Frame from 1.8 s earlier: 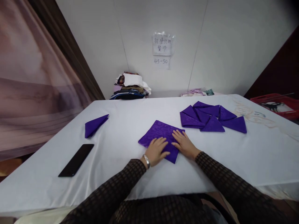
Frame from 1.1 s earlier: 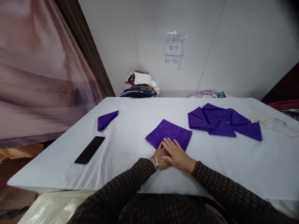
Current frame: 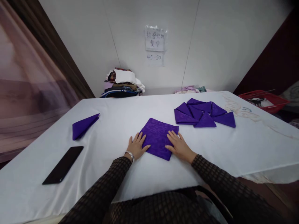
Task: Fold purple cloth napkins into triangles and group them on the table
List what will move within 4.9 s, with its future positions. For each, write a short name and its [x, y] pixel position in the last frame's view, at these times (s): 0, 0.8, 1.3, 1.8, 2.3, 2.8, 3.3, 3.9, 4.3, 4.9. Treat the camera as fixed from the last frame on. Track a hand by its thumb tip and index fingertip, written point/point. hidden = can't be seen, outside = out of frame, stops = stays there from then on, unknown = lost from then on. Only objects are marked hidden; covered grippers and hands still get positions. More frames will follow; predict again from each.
purple cloth napkin: [158, 137] [158, 137] [158, 137] [158, 137] [158, 137] [158, 137] [158, 137] [157, 139] [157, 139] [138, 137]
left hand: [149, 145]/[147, 135] [169, 178]/[174, 159] [169, 180]/[173, 159] [172, 182]/[174, 160] [149, 148]/[146, 139] [148, 146]/[145, 137] [148, 146]/[146, 137] [147, 143]/[145, 137] [139, 137]/[137, 136] [142, 146]/[139, 137]
right hand: [166, 147]/[166, 136] [169, 137]/[171, 129] [170, 136]/[171, 128] [169, 138]/[171, 130] [155, 170]/[153, 153] [149, 147]/[148, 134] [151, 129]/[153, 122] [165, 128]/[166, 124] [175, 131]/[172, 129] [154, 138]/[152, 131]

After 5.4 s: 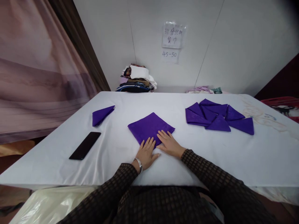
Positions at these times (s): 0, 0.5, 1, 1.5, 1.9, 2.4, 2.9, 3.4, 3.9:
left hand: [159, 153]/[156, 141] [151, 151]/[151, 152] [149, 151]/[150, 153] [149, 154]/[149, 156] [144, 157]/[149, 156] [145, 138]/[142, 131] [138, 126]/[133, 122] [131, 119]/[126, 117] [153, 139]/[149, 131]
right hand: [157, 147]/[156, 135] [177, 132]/[175, 126] [176, 135]/[172, 130] [172, 136]/[169, 131] [147, 162]/[143, 150] [147, 168]/[143, 154] [147, 170]/[143, 154] unknown

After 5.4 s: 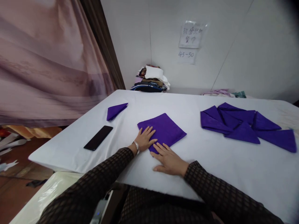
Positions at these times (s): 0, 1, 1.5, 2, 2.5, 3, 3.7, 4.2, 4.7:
left hand: [156, 138]/[156, 129] [157, 155]/[158, 147] [157, 153]/[158, 152] [156, 152]/[157, 153] [157, 155]/[157, 154] [151, 151]/[151, 153] [151, 145]/[150, 137] stops
right hand: [154, 169]/[150, 153] [181, 142]/[178, 133] [186, 133]/[182, 133] [186, 133]/[182, 132] [186, 135]/[182, 134] [186, 139]/[181, 140] [181, 152]/[176, 149] [138, 144]/[137, 137] [141, 131]/[140, 124]

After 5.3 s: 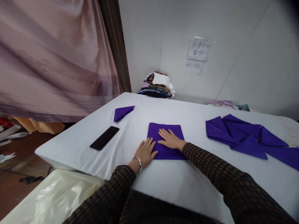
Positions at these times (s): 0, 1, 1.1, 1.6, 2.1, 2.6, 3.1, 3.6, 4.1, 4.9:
left hand: [157, 151]/[156, 142] [157, 150]/[156, 141] [156, 150]/[155, 141] [189, 173]/[183, 153] [154, 162]/[150, 150] [158, 141]/[154, 133] [161, 157]/[164, 150] [152, 149]/[157, 149] [146, 143]/[151, 141] [147, 147]/[154, 144]
right hand: [159, 140]/[158, 131] [176, 156]/[175, 143] [177, 162]/[174, 148] [178, 164]/[175, 149] [177, 165]/[174, 149] [177, 165]/[174, 150] [177, 165]/[174, 149] [173, 175]/[171, 156] [190, 137]/[187, 134] [193, 146]/[189, 138]

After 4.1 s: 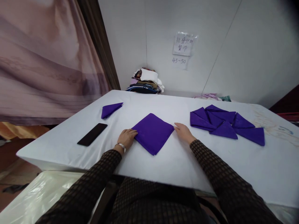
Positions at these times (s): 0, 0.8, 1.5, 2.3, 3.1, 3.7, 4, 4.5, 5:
purple cloth napkin: [153, 131] [153, 129] [155, 128] [154, 127] [156, 126] [156, 126] [155, 126] [154, 127] [152, 127]
left hand: [133, 136]/[139, 134] [135, 140]/[142, 137] [146, 144]/[147, 145] [169, 136]/[168, 135] [169, 136]/[171, 137] [170, 136]/[170, 135] [165, 139]/[165, 136] [152, 142]/[153, 143] [152, 144]/[155, 141]
right hand: [174, 128]/[173, 125] [177, 135]/[174, 129] [177, 133]/[174, 132] [177, 133]/[176, 135] [176, 131]/[176, 133] [178, 130]/[175, 129] [174, 134]/[172, 131] [171, 137]/[169, 134] [168, 145]/[163, 140]

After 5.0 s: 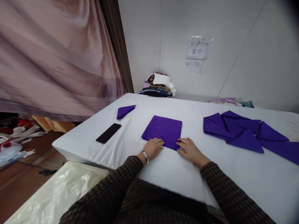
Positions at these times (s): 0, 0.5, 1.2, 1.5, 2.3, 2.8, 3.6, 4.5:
left hand: [162, 148]/[165, 145] [161, 146]/[162, 147] [164, 123]/[164, 119] [164, 123]/[163, 119] [175, 127]/[174, 122] [157, 121]/[155, 117] [144, 134]/[147, 128] [142, 129]/[144, 128]
right hand: [178, 150]/[173, 145] [178, 145]/[175, 143] [164, 127]/[166, 121] [165, 129]/[170, 122] [178, 135]/[181, 129] stops

